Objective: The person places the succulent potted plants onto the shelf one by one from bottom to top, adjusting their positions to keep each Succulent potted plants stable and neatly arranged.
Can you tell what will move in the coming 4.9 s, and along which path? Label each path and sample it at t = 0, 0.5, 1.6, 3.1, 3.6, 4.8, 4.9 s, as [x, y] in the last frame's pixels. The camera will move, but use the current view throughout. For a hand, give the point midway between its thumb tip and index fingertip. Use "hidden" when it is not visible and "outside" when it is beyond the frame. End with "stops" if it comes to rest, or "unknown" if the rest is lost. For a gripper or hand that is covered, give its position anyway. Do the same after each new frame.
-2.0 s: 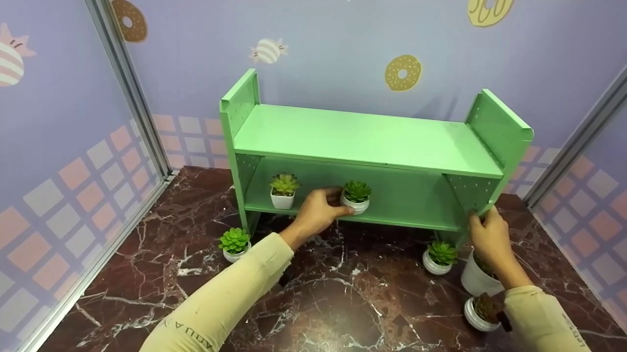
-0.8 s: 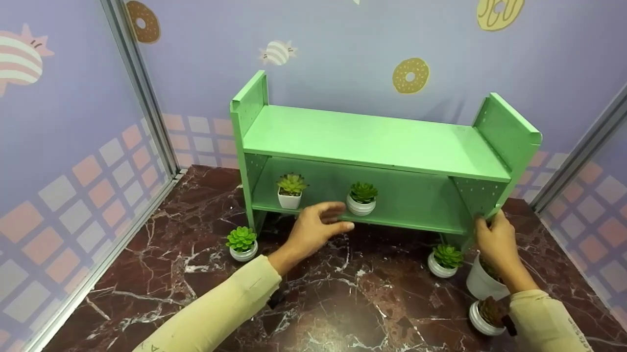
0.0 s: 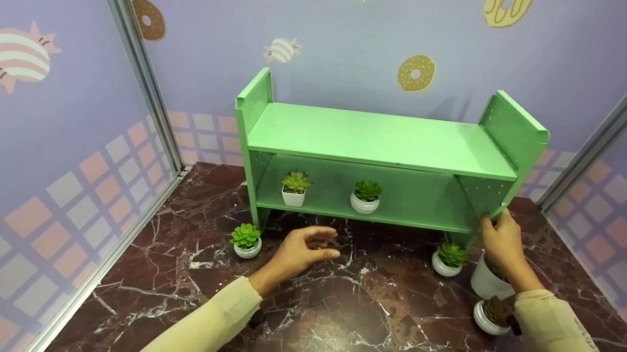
green succulent in round white pot: [247, 242] [247, 242] [247, 242] [248, 241] [248, 242] [266, 243] [270, 243]
left hand: [334, 239] [315, 253] [254, 259] [245, 239] [245, 241] [263, 243] [267, 243]

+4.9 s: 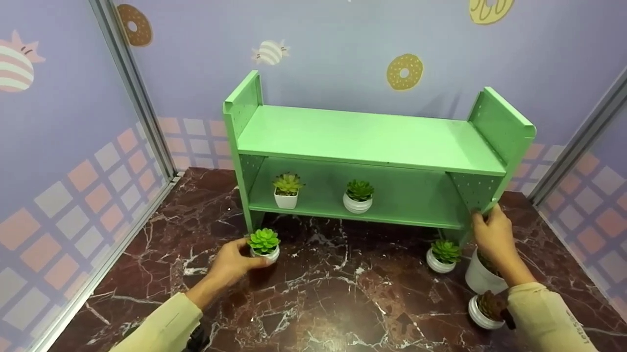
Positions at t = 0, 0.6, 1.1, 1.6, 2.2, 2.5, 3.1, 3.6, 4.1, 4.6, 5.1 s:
green succulent in round white pot: [264, 246] [293, 250] [317, 253] [340, 254] [366, 252] [384, 250] [408, 233] [415, 224] [418, 216] [421, 212] [421, 208]
left hand: [261, 246] [288, 251] [311, 254] [334, 253] [361, 250] [377, 249] [400, 232] [407, 223] [410, 215] [414, 212] [414, 209]

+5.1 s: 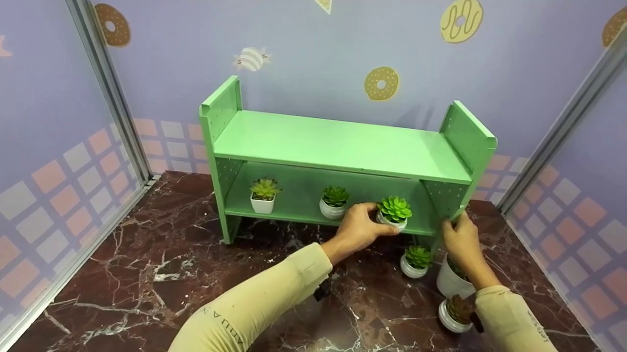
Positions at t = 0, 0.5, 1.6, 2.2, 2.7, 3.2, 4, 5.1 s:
left hand: [387, 215] [387, 217] [399, 212] [387, 212] [388, 222] [375, 233] [320, 249] [244, 231]

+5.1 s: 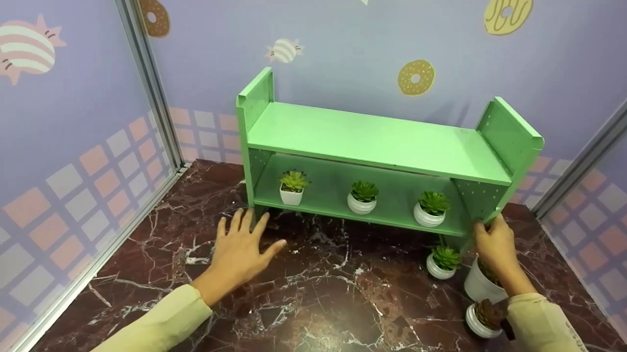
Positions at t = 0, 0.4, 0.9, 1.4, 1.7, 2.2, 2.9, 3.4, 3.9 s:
left hand: [272, 221] [254, 203] [243, 178] [244, 154] [246, 139] [253, 137] [252, 137] [252, 130] [253, 124]

